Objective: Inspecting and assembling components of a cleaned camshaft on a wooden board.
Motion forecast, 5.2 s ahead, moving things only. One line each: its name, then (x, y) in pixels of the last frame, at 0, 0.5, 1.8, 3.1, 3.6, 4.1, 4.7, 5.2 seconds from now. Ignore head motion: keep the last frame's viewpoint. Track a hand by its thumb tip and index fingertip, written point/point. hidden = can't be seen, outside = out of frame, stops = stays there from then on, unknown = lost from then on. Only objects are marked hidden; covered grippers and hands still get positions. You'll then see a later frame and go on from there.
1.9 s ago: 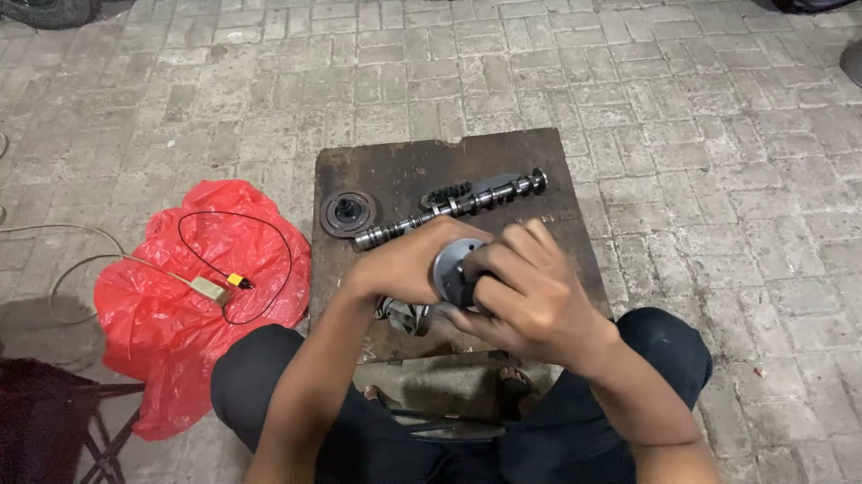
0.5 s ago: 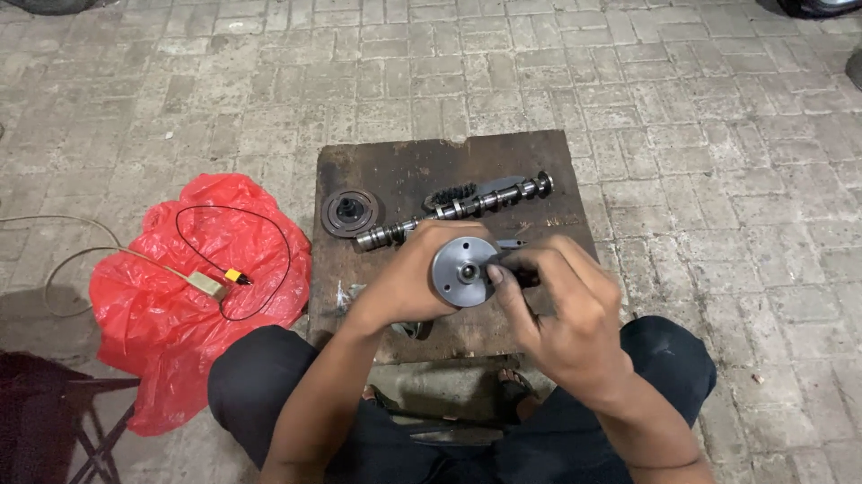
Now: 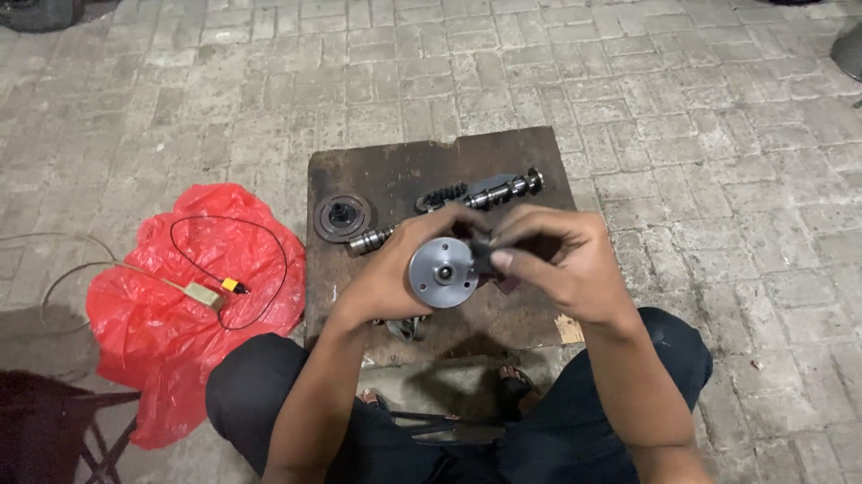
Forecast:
camshaft with round silver flange: (444, 273) (447, 269) (461, 260) (454, 265) (455, 270) (453, 271) (439, 286) (458, 294)
small dark sandpaper piece: (485, 257) (478, 249) (481, 271) (484, 277) (479, 285) (487, 278) (475, 276) (471, 303)
left hand: (469, 291)/(492, 232) (482, 283)/(498, 216) (503, 260)/(503, 199) (507, 266)/(502, 216) (510, 284)/(502, 216) (488, 282)/(500, 204) (478, 308)/(510, 204) (484, 333)/(512, 201)
right hand: (492, 256)/(493, 257) (484, 257)/(487, 250) (491, 263)/(496, 230) (487, 264)/(488, 246) (487, 269)/(492, 251) (492, 266)/(492, 253) (483, 267)/(487, 266) (472, 311)/(476, 294)

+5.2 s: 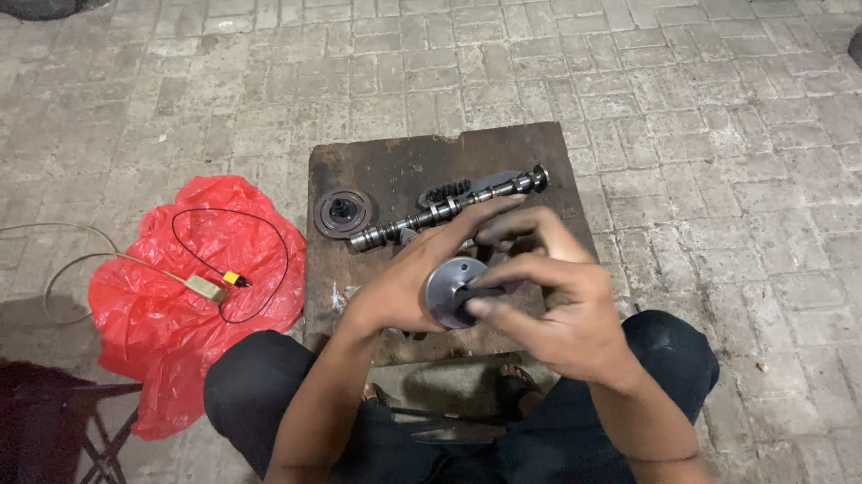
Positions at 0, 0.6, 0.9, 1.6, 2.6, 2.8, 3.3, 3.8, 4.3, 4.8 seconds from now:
small dark sandpaper piece: (471, 301) (464, 290) (469, 292) (473, 292) (466, 287) (470, 291) (464, 299) (470, 290) (474, 285) (489, 254)
left hand: (485, 332)/(514, 199) (479, 318)/(514, 204) (482, 322)/(508, 213) (492, 324)/(526, 205) (493, 322)/(521, 211) (497, 327)/(528, 211) (506, 330)/(533, 211) (486, 328)/(518, 211) (492, 325)/(521, 212) (485, 318)/(522, 206)
right hand: (473, 309)/(477, 292) (464, 299)/(465, 260) (464, 303)/(463, 267) (461, 305)/(461, 265) (455, 295)/(458, 268) (459, 305)/(464, 271) (456, 304)/(467, 269) (458, 299)/(462, 267) (467, 293)/(466, 273) (492, 263)/(490, 255)

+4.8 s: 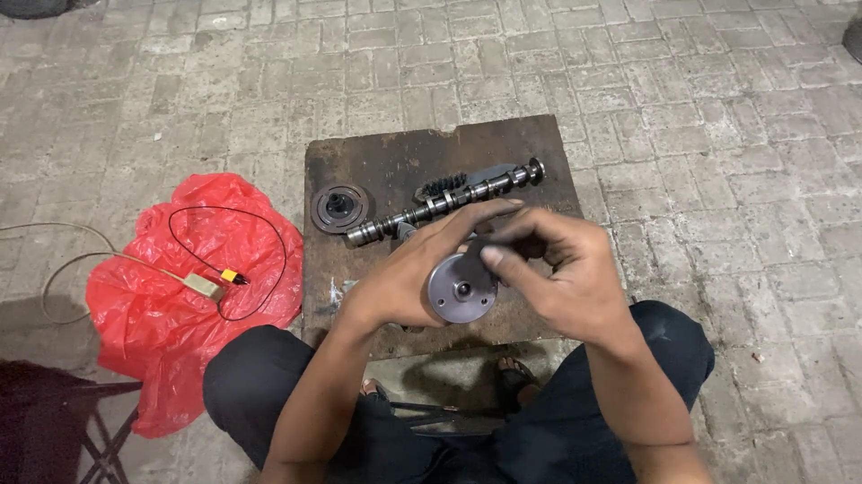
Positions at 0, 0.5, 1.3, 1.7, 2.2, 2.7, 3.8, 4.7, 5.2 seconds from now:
camshaft with round silver flange: (462, 289) (438, 264) (435, 250) (432, 245) (429, 245) (447, 254) (449, 243) (459, 260) (461, 269)
small dark sandpaper piece: (485, 250) (451, 258) (445, 244) (437, 261) (439, 255) (451, 243) (452, 245) (456, 252) (451, 284)
left hand: (482, 315)/(517, 202) (464, 293)/(475, 161) (462, 254)/(453, 142) (465, 257)/(446, 140) (467, 256)/(448, 142) (476, 257)/(471, 149) (479, 269)/(490, 215) (480, 279)/(501, 227) (494, 291)/(507, 229)
right hand: (488, 259)/(486, 251) (458, 273)/(452, 273) (448, 385)/(474, 245) (430, 419)/(475, 262) (419, 419)/(476, 260) (431, 384)/(481, 240) (437, 359)/(494, 246) (429, 358)/(487, 249) (453, 304)/(453, 298)

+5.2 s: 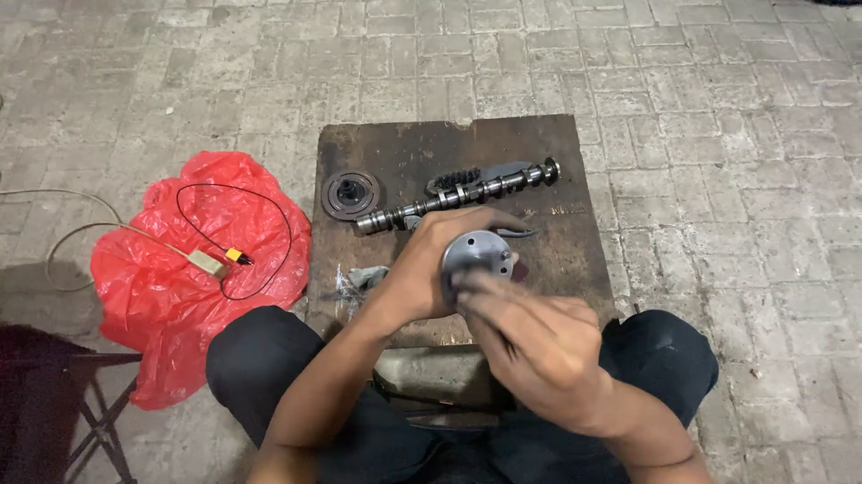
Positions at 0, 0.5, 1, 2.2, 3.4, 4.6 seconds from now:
camshaft with round silver flange: (477, 266) (456, 262) (457, 270) (455, 263) (453, 269) (475, 287)
small dark sandpaper piece: (467, 282) (511, 263) (510, 240) (493, 277) (496, 273) (510, 284)
left hand: (509, 291)/(527, 229) (484, 283)/(508, 236) (474, 297)/(489, 251) (486, 275)/(485, 234) (475, 288)/(491, 245) (497, 301)/(518, 222)
right hand: (468, 303)/(469, 297) (523, 276)/(532, 264) (529, 253)/(537, 243) (501, 270)/(504, 263) (495, 256)/(505, 292) (510, 291)/(509, 279)

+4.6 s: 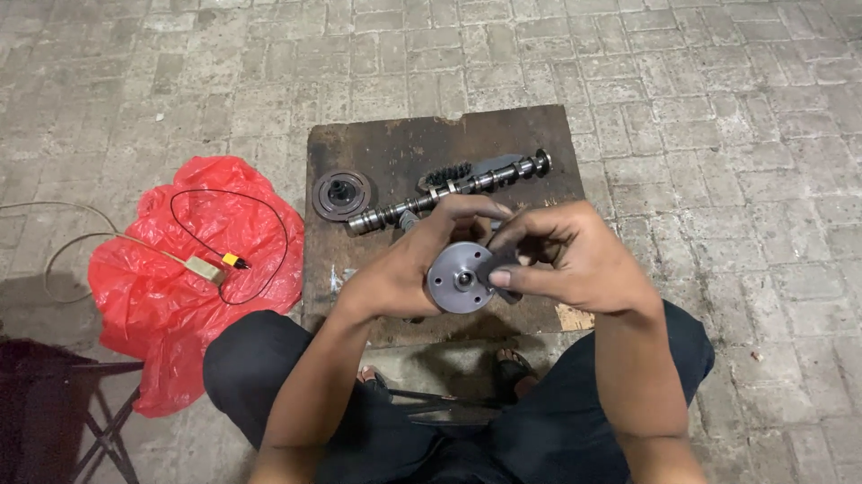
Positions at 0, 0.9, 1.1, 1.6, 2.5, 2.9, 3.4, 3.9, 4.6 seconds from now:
camshaft with round silver flange: (463, 278) (456, 275) (453, 277) (445, 263) (447, 252) (450, 246) (457, 248) (447, 254) (455, 271)
small dark sandpaper piece: (500, 274) (487, 259) (488, 261) (484, 245) (490, 262) (482, 266) (474, 273) (493, 276) (491, 276)
left hand: (486, 292)/(505, 211) (478, 298)/(499, 227) (477, 297)/(493, 229) (467, 279)/(482, 210) (469, 259)/(466, 216) (486, 255)/(459, 221) (494, 256)/(458, 230) (477, 265)/(449, 238) (494, 281)/(469, 249)
right hand: (500, 281)/(499, 269) (486, 269)/(507, 271) (488, 260)/(502, 269) (484, 232)/(496, 264) (489, 255)/(498, 253) (489, 247)/(512, 256) (474, 261)/(504, 260) (487, 262)/(497, 248) (480, 271)/(502, 255)

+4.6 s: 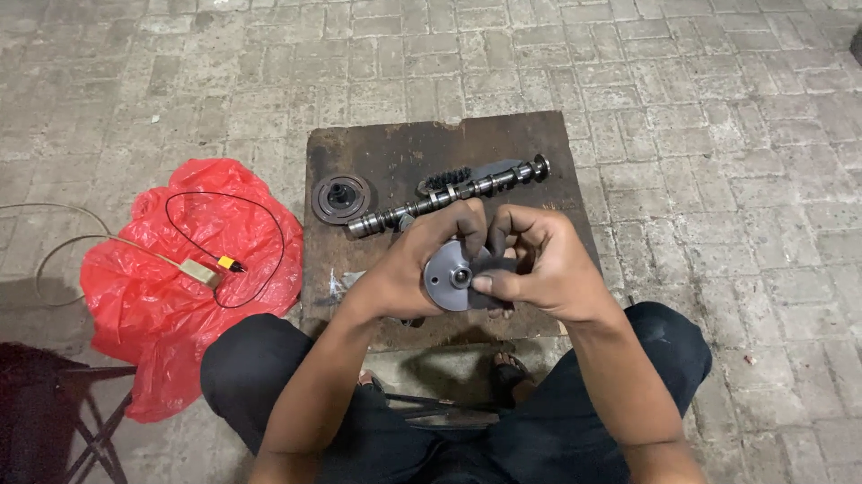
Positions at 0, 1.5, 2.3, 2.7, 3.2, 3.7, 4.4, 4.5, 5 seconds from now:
camshaft with round silver flange: (458, 276) (467, 284) (474, 295) (475, 303) (467, 307) (460, 307) (451, 293) (442, 285) (417, 266)
small dark sandpaper piece: (492, 281) (499, 284) (479, 267) (485, 286) (495, 289) (480, 287) (493, 292) (488, 289) (483, 287)
left hand: (496, 286)/(471, 253) (502, 299)/(480, 261) (501, 288)/(499, 201) (504, 316)/(510, 212) (499, 326)/(508, 200) (488, 313)/(505, 199) (469, 305)/(466, 271) (459, 298)/(459, 265) (429, 293)/(443, 258)
right hand: (481, 276)/(502, 260) (480, 300)/(500, 263) (468, 270)/(485, 269) (475, 288)/(493, 288) (484, 287)/(489, 287) (470, 294)/(475, 284) (482, 284)/(474, 280) (474, 281)/(468, 278) (474, 274)/(479, 271)

